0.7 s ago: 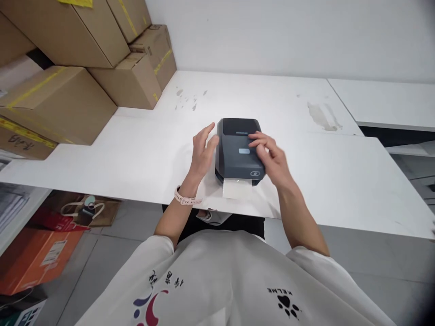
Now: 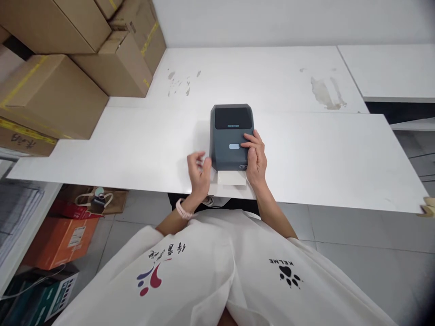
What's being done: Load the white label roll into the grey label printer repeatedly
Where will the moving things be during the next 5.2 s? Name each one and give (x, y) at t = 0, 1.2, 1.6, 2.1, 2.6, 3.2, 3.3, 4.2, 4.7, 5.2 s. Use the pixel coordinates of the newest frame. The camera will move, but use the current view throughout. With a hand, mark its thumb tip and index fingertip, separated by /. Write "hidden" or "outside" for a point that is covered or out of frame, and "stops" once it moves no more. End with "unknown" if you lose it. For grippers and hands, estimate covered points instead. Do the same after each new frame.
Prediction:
grey label printer: (232, 139) (234, 138) (237, 131) (234, 109) (234, 110) (233, 113) (233, 112) (233, 109) (233, 113) (234, 134)
white label roll: hidden hidden hidden (230, 132) (227, 132) (281, 136) (280, 136) (228, 132) stops
right hand: (254, 148)/(240, 146) (255, 165)/(261, 147) (261, 156)/(268, 132) (248, 53)/(273, 7) (221, 143)/(217, 126) (273, 141)/(282, 121) (270, 143)/(280, 125) (224, 136)/(221, 123) (296, 17)/(262, 27) (246, 143)/(237, 128)

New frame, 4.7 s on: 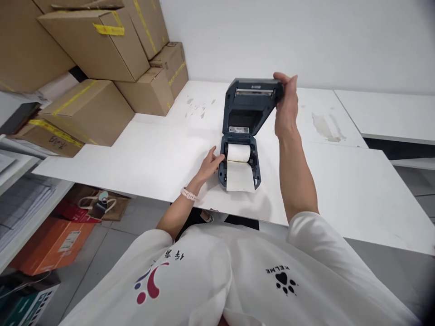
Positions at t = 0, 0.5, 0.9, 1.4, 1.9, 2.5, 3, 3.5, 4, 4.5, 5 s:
grey label printer: (243, 137) (243, 154) (241, 156) (241, 157) (242, 157) (245, 141) (244, 134) (244, 130) (243, 133) (242, 129) (240, 130)
white label roll: (239, 153) (239, 153) (239, 153) (239, 153) (239, 153) (239, 153) (239, 153) (245, 150) (287, 155) (264, 150) (239, 144)
left hand: (222, 154)/(216, 146) (240, 156)/(234, 137) (233, 168)/(227, 152) (242, 187)/(237, 200) (222, 176)/(219, 164) (227, 150)/(221, 135) (222, 157)/(222, 150) stops
right hand: (298, 76)/(272, 77) (254, 164)/(246, 149) (255, 167)/(244, 160) (253, 170)/(244, 165) (247, 177)/(251, 165) (265, 128)/(295, 101) (243, 125)/(245, 110) (246, 162)/(238, 141) (276, 160)/(288, 145) unknown

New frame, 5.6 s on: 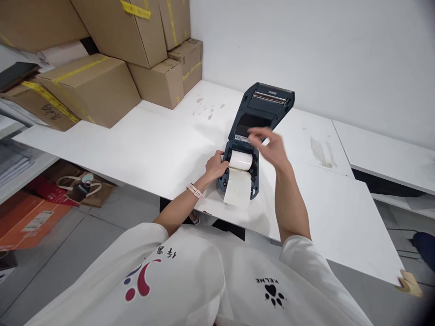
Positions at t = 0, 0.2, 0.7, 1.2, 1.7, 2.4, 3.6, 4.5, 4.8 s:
grey label printer: (247, 140) (247, 141) (244, 165) (245, 162) (244, 165) (245, 165) (253, 145) (249, 140) (247, 145)
white label roll: (241, 161) (241, 161) (241, 161) (241, 161) (241, 161) (241, 161) (241, 161) (244, 159) (293, 166)
left hand: (224, 163)/(224, 155) (225, 163)/(225, 155) (229, 147)/(225, 133) (260, 173)/(262, 148) (231, 184)/(224, 167) (237, 195)/(228, 210) (227, 156)/(222, 144) (225, 161)/(226, 153) (225, 161)/(226, 153)
right hand: (250, 139)/(249, 130) (295, 95)/(299, 84) (256, 163)/(249, 161) (253, 175)/(261, 159) (256, 176)/(256, 164) (255, 179)/(247, 172) (284, 121)/(301, 102) (242, 169)/(239, 149) (286, 171)/(297, 153)

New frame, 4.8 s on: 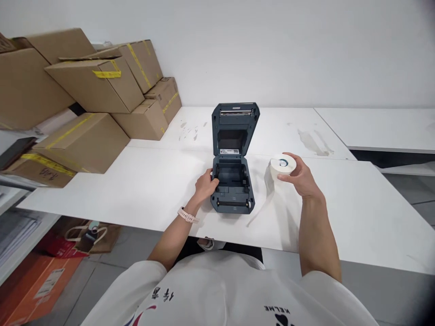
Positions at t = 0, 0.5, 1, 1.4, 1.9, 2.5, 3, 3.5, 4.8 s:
grey label printer: (232, 158) (232, 158) (233, 159) (233, 156) (231, 157) (229, 181) (231, 180) (233, 181) (232, 162)
white label roll: (281, 169) (279, 173) (272, 172) (231, 173) stops
left hand: (215, 180)/(215, 171) (215, 181)/(215, 170) (215, 181)/(216, 171) (215, 181)/(214, 171) (215, 182)/(214, 171) (202, 176)/(200, 167) (227, 190)/(217, 173) (231, 225)/(226, 238) (213, 173)/(209, 161)
right hand: (275, 177)/(281, 155) (269, 181)/(279, 164) (261, 179)/(261, 164) (232, 182)/(226, 167) (260, 122)/(258, 112) (244, 178)/(239, 170) (240, 192)/(253, 174) (241, 192)/(254, 174) (249, 142)/(268, 119)

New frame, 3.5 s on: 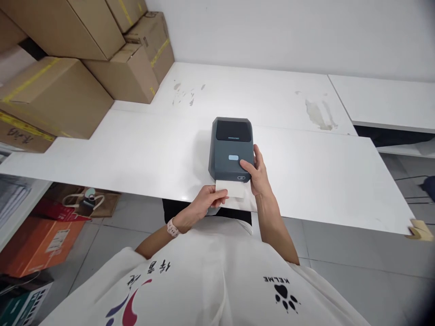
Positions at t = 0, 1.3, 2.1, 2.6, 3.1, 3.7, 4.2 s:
grey label printer: (232, 149) (233, 126) (232, 119) stops
white label roll: (229, 144) (229, 144) (226, 142) (285, 146) (273, 147) (227, 142) (229, 144)
left hand: (228, 192)/(222, 203) (211, 140)/(207, 127) (213, 150)/(212, 142) stops
right hand: (240, 160)/(255, 143) (258, 99)/(283, 69) (227, 154)/(221, 136) (271, 153)/(280, 135) (261, 151)/(262, 140) (224, 150)/(223, 136) (284, 50)/(265, 45)

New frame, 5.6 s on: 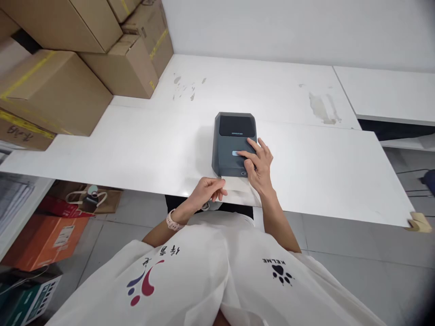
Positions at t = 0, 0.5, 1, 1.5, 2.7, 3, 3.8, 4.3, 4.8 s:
grey label printer: (235, 145) (236, 143) (238, 115) (238, 113) (239, 110) (236, 114) (234, 133) (235, 144) (235, 144)
white label roll: (233, 139) (233, 139) (233, 139) (230, 138) (239, 131) (231, 137) stops
left hand: (226, 178)/(221, 194) (215, 165)/(213, 148) (217, 145)/(214, 130) (216, 145)/(216, 134) (217, 145)/(216, 134) (217, 146)/(215, 135) (207, 139)/(202, 132) (226, 152)/(212, 135) (229, 182)/(223, 193)
right hand: (245, 158)/(237, 153) (254, 170)/(261, 150) (269, 66)/(290, 27) (227, 149)/(223, 132) (238, 146)/(238, 121) (229, 149)/(226, 130) (284, 91)/(259, 99) (249, 157)/(241, 147) (249, 158)/(242, 151)

